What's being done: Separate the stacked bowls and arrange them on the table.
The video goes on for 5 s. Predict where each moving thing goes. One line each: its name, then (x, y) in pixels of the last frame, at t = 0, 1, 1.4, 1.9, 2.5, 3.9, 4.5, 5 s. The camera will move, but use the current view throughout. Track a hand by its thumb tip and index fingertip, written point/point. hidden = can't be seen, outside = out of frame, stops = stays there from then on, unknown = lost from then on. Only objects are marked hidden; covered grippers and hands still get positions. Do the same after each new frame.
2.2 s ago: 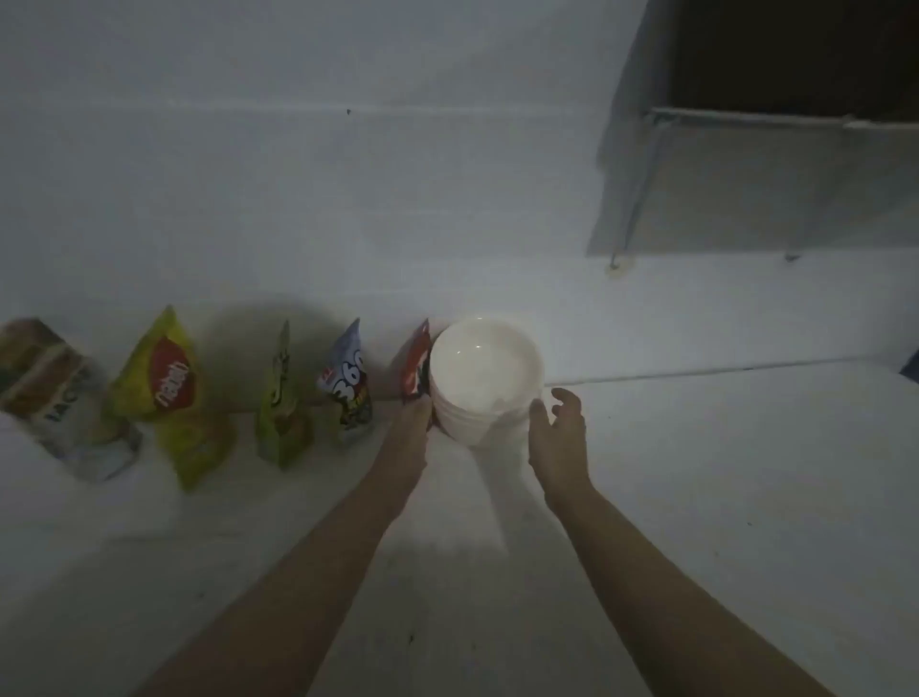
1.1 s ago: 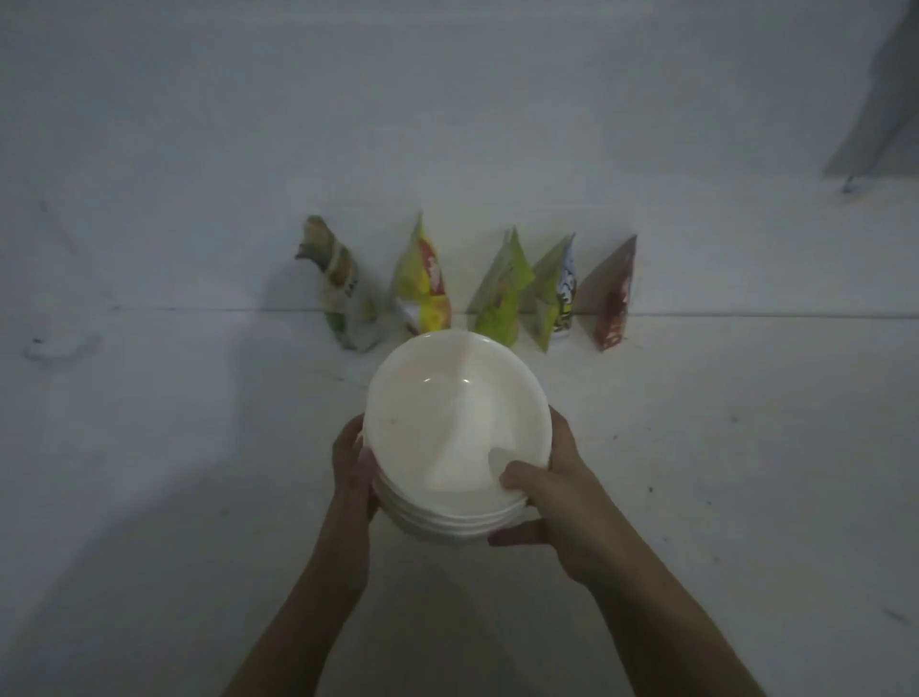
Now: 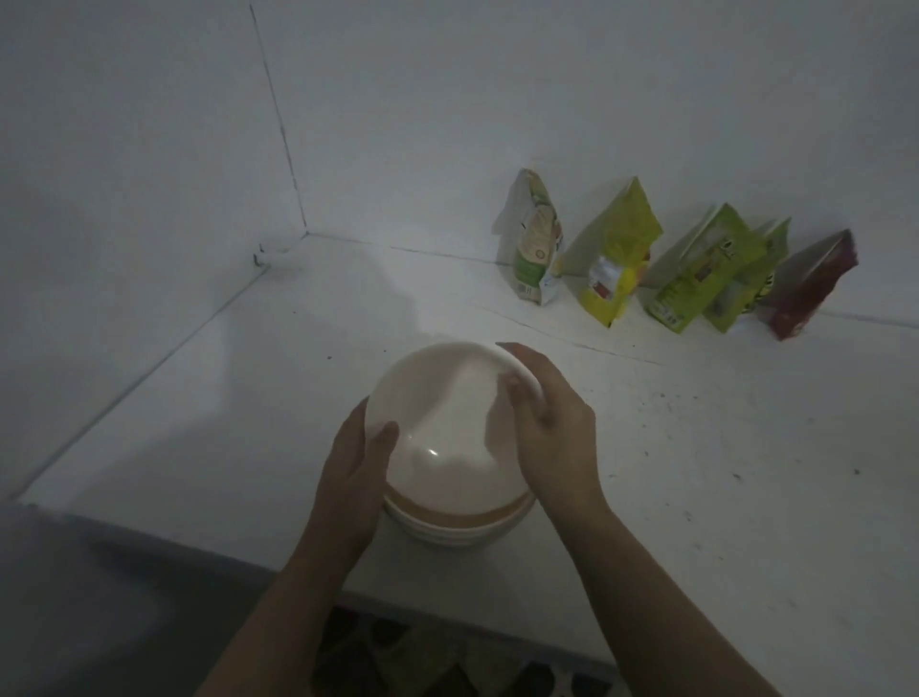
small shallow white bowl: (454, 428) (630, 378) (904, 405) outside outside stops
small shallow white bowl: hidden hidden (736, 420) (780, 425) (798, 432) (800, 392) stops
small shallow white bowl: hidden hidden hidden hidden hidden (722, 436) (688, 297) (605, 325)
small shallow white bowl: hidden hidden hidden hidden hidden hidden (610, 325) (475, 306)
left hand: (388, 419)/(390, 391) (597, 379)/(566, 338) (710, 412)/(682, 395) (784, 420)/(733, 410) (832, 426)/(746, 407) (665, 430)/(641, 424) (555, 276)/(529, 288) (435, 274)/(432, 295)
right hand: (517, 371)/(494, 347) (739, 366)/(753, 306) outside outside (891, 457)/(868, 421) (871, 447)/(853, 432) (746, 325)/(749, 288) (624, 360)/(649, 344)

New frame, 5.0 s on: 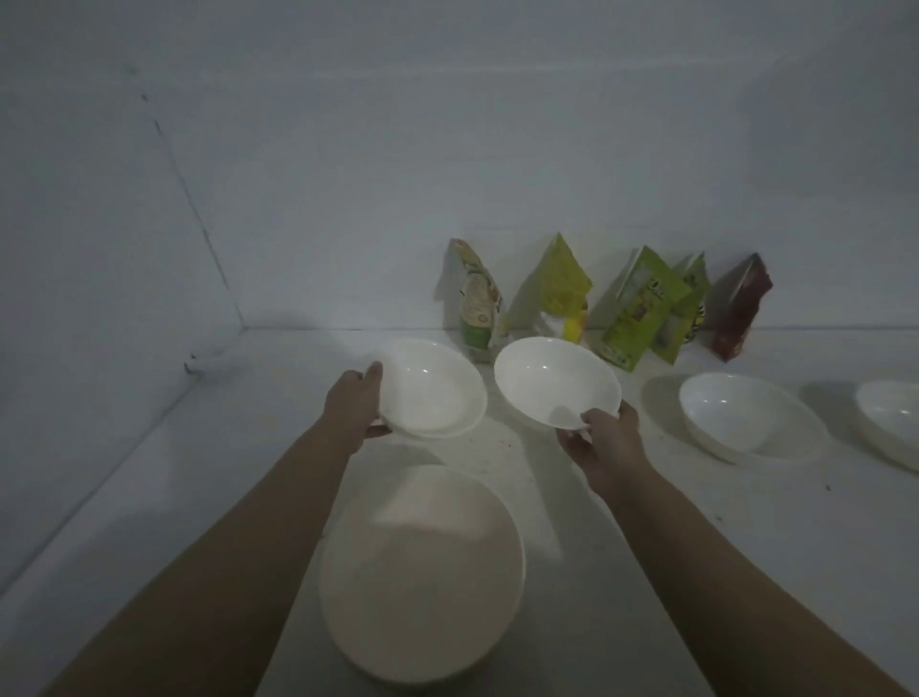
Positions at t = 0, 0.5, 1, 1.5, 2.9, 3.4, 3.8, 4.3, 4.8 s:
small shallow white bowl: (557, 384) (561, 411) (551, 408) stops
small shallow white bowl: (424, 388) (407, 407) stops
large deep white bowl: (422, 572) (422, 572) (422, 572) (516, 526) (580, 541) (636, 481) (673, 485) (832, 490) outside
large deep white bowl: hidden hidden hidden (493, 541) (545, 538) (574, 475) (609, 476) (772, 491) (836, 513)
large deep white bowl: hidden hidden hidden (462, 551) (487, 540) (488, 551) (494, 545) stops
left hand: (376, 362)/(377, 382) (374, 410)/(355, 408) (350, 498)/(361, 482) (427, 491)/(440, 465) (485, 474)/(493, 443) (421, 500)/(459, 470) (522, 459)/(532, 408) (835, 575)/(785, 403) (842, 518)/(810, 437)
right hand: (582, 418)/(603, 396) (581, 433)/(605, 425) (474, 469)/(460, 464) (558, 513)/(548, 518) (569, 448)/(544, 463) (621, 450)/(581, 442) (647, 457)/(619, 443) (826, 450)/(748, 480) outside

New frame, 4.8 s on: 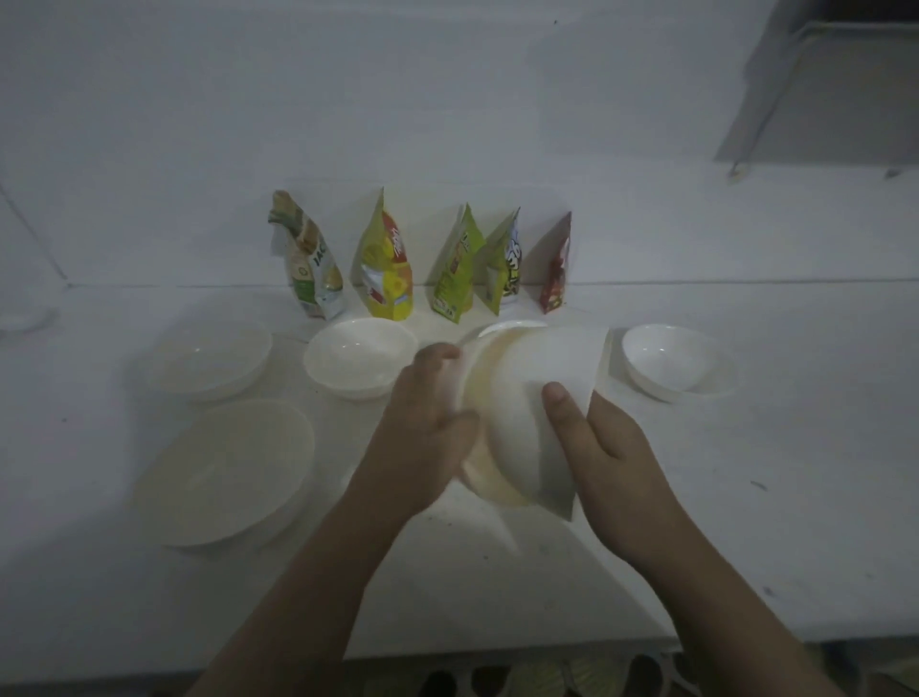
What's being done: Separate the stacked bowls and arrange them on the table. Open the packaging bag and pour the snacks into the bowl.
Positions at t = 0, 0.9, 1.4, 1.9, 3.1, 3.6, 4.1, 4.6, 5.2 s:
large deep white bowl: (547, 417) (636, 437) (639, 428) stops
large deep white bowl: (485, 420) (459, 443) stops
beige and green snack pouch: (309, 257) (309, 257) (309, 257) (309, 257) (269, 225) (206, 192) (95, 327) (52, 417) outside
left hand: (469, 420)/(466, 356) (402, 449)/(408, 445) (405, 450)/(389, 414) (249, 317)/(247, 285) (103, 278)/(107, 264) (84, 287)/(86, 271) outside outside outside
right hand: (553, 384)/(517, 392) (594, 480)/(602, 488) (558, 435)/(551, 424) (329, 291)/(317, 268) (274, 187)/(274, 207) (218, 169)/(167, 163) (88, 312)/(48, 316) outside outside

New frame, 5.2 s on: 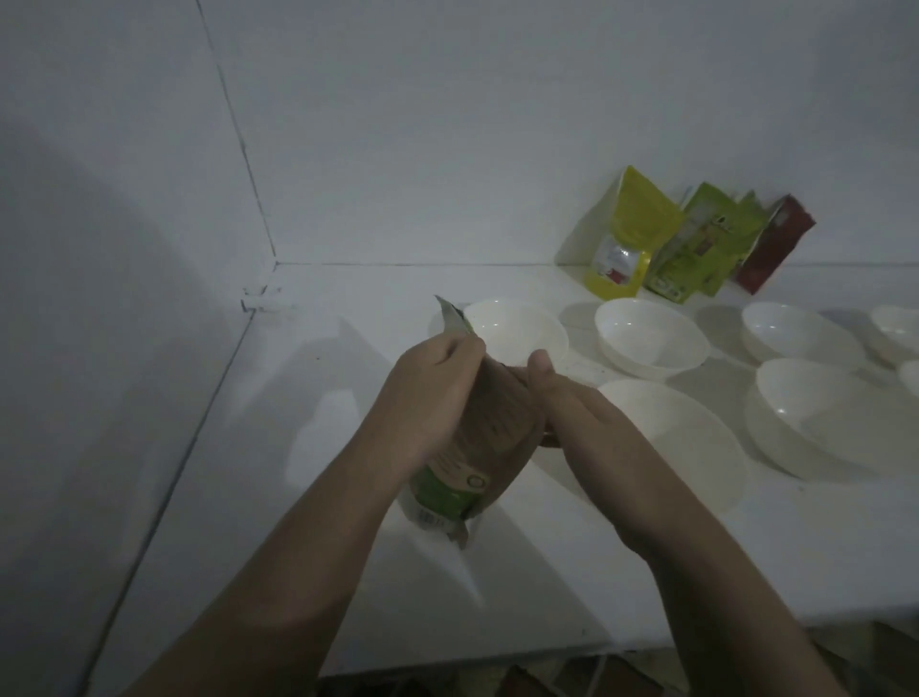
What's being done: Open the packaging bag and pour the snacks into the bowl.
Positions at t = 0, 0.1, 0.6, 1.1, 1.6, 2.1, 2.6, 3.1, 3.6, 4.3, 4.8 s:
beige and green snack pouch: (474, 428) (468, 425) (464, 423) (487, 387) (510, 366) (470, 369) (477, 344) (456, 275) (459, 262) (454, 267) (449, 269)
left hand: (473, 335)/(483, 371) (477, 338)/(487, 370) (499, 352)/(518, 382) (456, 337)/(431, 370) (433, 373)/(458, 391) (405, 361)/(437, 363) (390, 354)/(414, 345) (368, 294)/(388, 284) (360, 258)/(373, 268) stops
right hand: (540, 352)/(476, 382) (542, 342)/(479, 380) (499, 342)/(503, 391) (557, 344)/(567, 380) (568, 310)/(575, 360) (497, 325)/(525, 374) (555, 286)/(566, 328) (485, 194)/(497, 244) (529, 216)/(526, 252) (529, 253)/(536, 285) (525, 263)/(530, 290)

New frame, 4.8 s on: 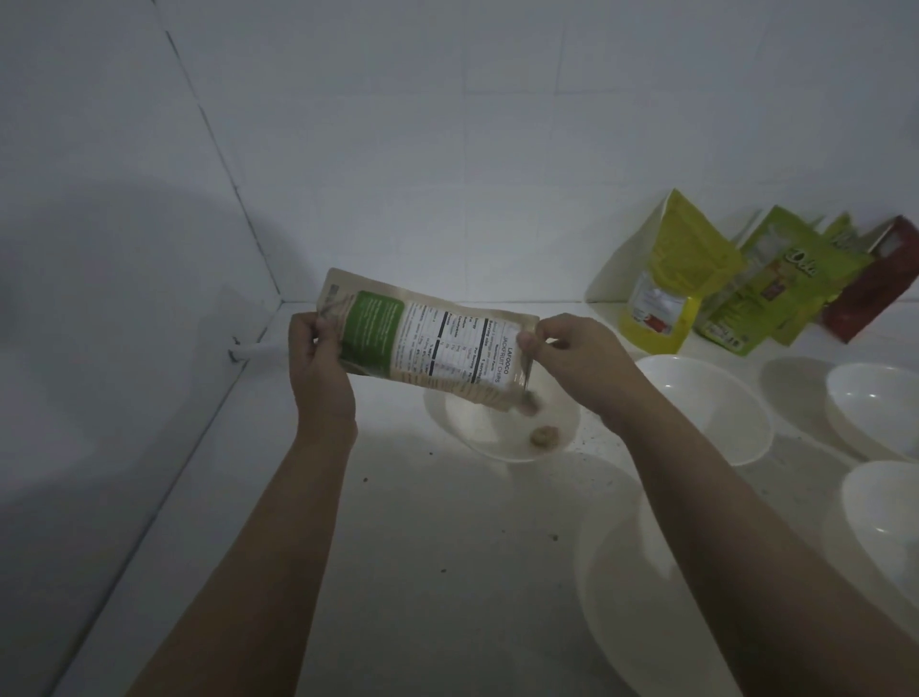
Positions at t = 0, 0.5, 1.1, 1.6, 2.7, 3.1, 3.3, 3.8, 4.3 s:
beige and green snack pouch: (427, 339) (418, 339) (393, 336) (386, 343) (393, 330) (388, 333) (427, 336) (618, 330) (667, 344)
left hand: (323, 322)/(337, 337) (318, 324)/(332, 335) (287, 328)/(303, 338) (289, 330)/(302, 340) (294, 321)/(307, 331) (289, 330)/(301, 339) (327, 333)/(340, 344) (501, 312)/(522, 325) (565, 313)/(571, 324)
right hand: (522, 330)/(529, 362) (514, 329)/(522, 359) (489, 323)/(503, 356) (487, 328)/(501, 358) (492, 315)/(505, 344) (487, 302)/(491, 330) (536, 302)/(539, 336) (754, 281)/(729, 314) (773, 342)/(782, 364)

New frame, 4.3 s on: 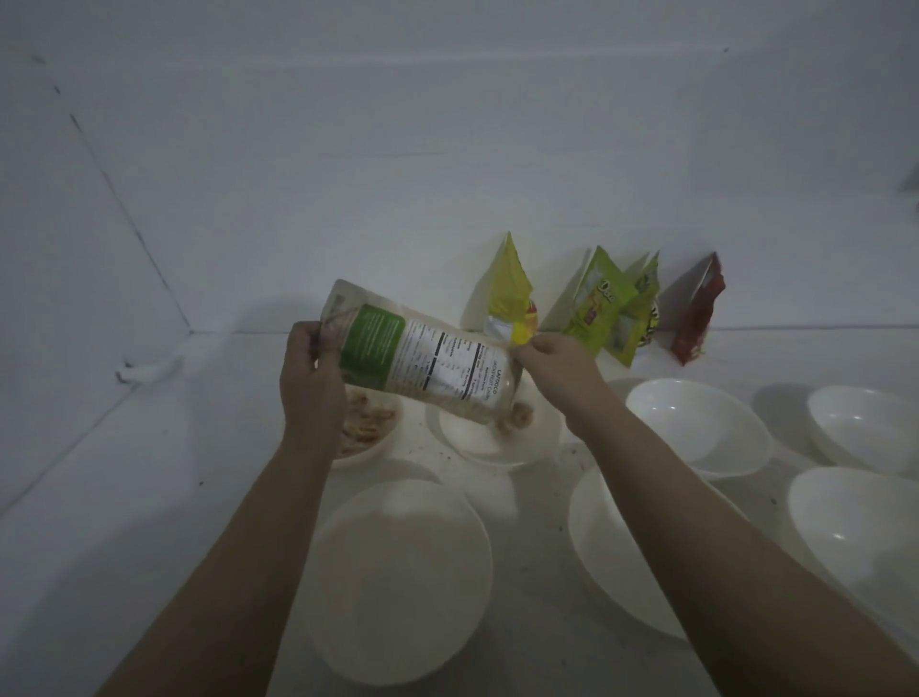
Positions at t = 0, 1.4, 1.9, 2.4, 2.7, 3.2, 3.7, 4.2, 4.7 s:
beige and green snack pouch: (421, 354) (438, 350) (458, 339) (494, 324) (490, 303) (483, 292) (501, 314) (503, 323) (426, 286)
left hand: (328, 328)/(337, 337) (368, 303)/(370, 310) (407, 323)/(370, 292) (462, 322)/(449, 301) (461, 311)/(451, 290) (449, 302)/(444, 285) (471, 286)/(473, 264) (460, 283)/(463, 269) (352, 274)/(360, 256)
right hand: (520, 352)/(523, 371) (506, 334)/(493, 334) (503, 322)/(506, 326) (552, 321)/(546, 315) (573, 309)/(567, 287) (552, 294)/(542, 267) (536, 272)/(529, 270) (558, 257)/(548, 251) (516, 326)/(520, 325)

